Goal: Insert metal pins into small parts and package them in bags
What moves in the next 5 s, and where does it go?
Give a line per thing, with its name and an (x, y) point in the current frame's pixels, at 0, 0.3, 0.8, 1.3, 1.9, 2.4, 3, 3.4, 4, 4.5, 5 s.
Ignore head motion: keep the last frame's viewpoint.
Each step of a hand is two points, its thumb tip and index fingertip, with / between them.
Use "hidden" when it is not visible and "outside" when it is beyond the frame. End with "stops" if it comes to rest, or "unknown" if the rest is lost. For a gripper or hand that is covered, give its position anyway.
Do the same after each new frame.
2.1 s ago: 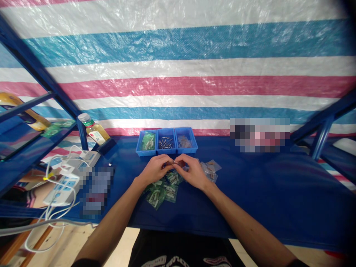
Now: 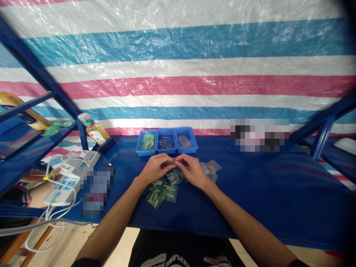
small clear plastic bag of parts: (174, 161) (174, 160) (175, 159) (175, 162) (179, 150) (183, 141) (183, 141) (183, 141) hidden hidden hidden
small green bag of parts: (174, 177) (174, 177) (174, 177) (174, 177) (174, 177) (174, 177) (174, 177) (171, 173) (174, 161) stops
left hand: (175, 166)/(174, 165) (174, 164)/(174, 164) (173, 163)/(174, 163) (174, 164)/(173, 164) (169, 156)/(169, 158) (170, 158)/(171, 158) (170, 158)/(171, 158) (169, 157)/(171, 157) (174, 164)/(168, 167) (174, 164)/(168, 166) (176, 167)/(171, 164)
right hand: (176, 163)/(175, 164) (176, 162)/(176, 165) (175, 163)/(175, 165) (175, 163)/(178, 170) (184, 154)/(185, 154) (185, 152)/(182, 151) (172, 177)/(176, 173) (174, 168)/(178, 170) (175, 164)/(179, 168) (175, 164)/(180, 169) (177, 162)/(181, 167)

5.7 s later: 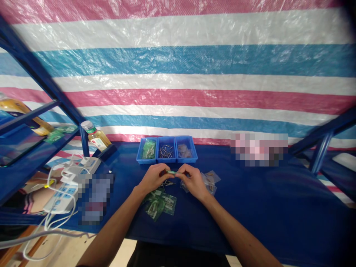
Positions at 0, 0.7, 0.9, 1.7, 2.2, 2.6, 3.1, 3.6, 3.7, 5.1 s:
small green bag of parts: (172, 172) (171, 171) (169, 170) (171, 170) (172, 170) (173, 171) (172, 171) (172, 171) (173, 172) (149, 148)
left hand: (174, 176)/(169, 174) (170, 174)/(165, 174) (170, 174)/(165, 173) (171, 174)/(165, 175) (172, 174)/(165, 177) (174, 176)/(167, 178) (173, 175)/(172, 174) (173, 175)/(168, 176) (174, 176)/(170, 174) (146, 153)/(148, 150)
right hand: (176, 173)/(179, 178) (174, 175)/(175, 176) (173, 174)/(174, 175) (175, 173)/(175, 176) (176, 173)/(176, 177) (177, 172)/(177, 178) (174, 174)/(175, 177) (175, 174)/(176, 177) (175, 173)/(178, 179) (174, 176)/(171, 175)

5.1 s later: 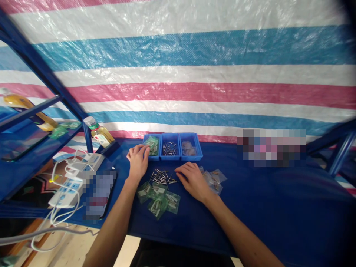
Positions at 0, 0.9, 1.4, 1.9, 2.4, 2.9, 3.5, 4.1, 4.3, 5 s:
thin metal pin: hidden (168, 172) (172, 167) (179, 170) stops
left hand: (149, 149)/(151, 147) (155, 150)/(156, 147) (167, 164)/(172, 159) (177, 173)/(180, 173) (177, 174)/(178, 175) stops
right hand: (178, 173)/(174, 173) (167, 173)/(167, 174) (175, 169)/(173, 171) (183, 172)/(178, 173) stops

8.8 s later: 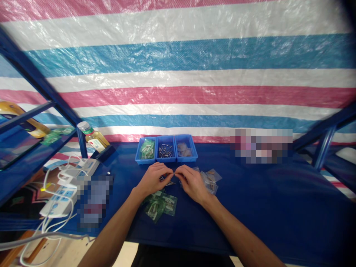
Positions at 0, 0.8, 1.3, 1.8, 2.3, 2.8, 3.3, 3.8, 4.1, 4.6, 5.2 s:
thin metal pin: (174, 173) (175, 173) (175, 172) (175, 172) (175, 171) (175, 171) (175, 172) (173, 166) (163, 154) hidden hidden
left hand: (173, 175)/(173, 175) (172, 175)/(173, 175) (172, 174)/(172, 174) (172, 174)/(172, 174) (171, 173)/(171, 173) (171, 173)/(171, 173) (172, 174)/(173, 174) (169, 168)/(171, 167) (162, 158)/(162, 151) (166, 166)/(169, 160) (166, 167)/(170, 161)
right hand: (178, 174)/(174, 176) (178, 173)/(176, 175) (179, 173)/(176, 175) (179, 172)/(176, 174) (180, 171)/(178, 174) (181, 172)/(178, 174) (180, 172)/(177, 174) (180, 170)/(177, 171) (179, 172)/(175, 172) (172, 183)/(174, 183) (173, 180)/(174, 182)

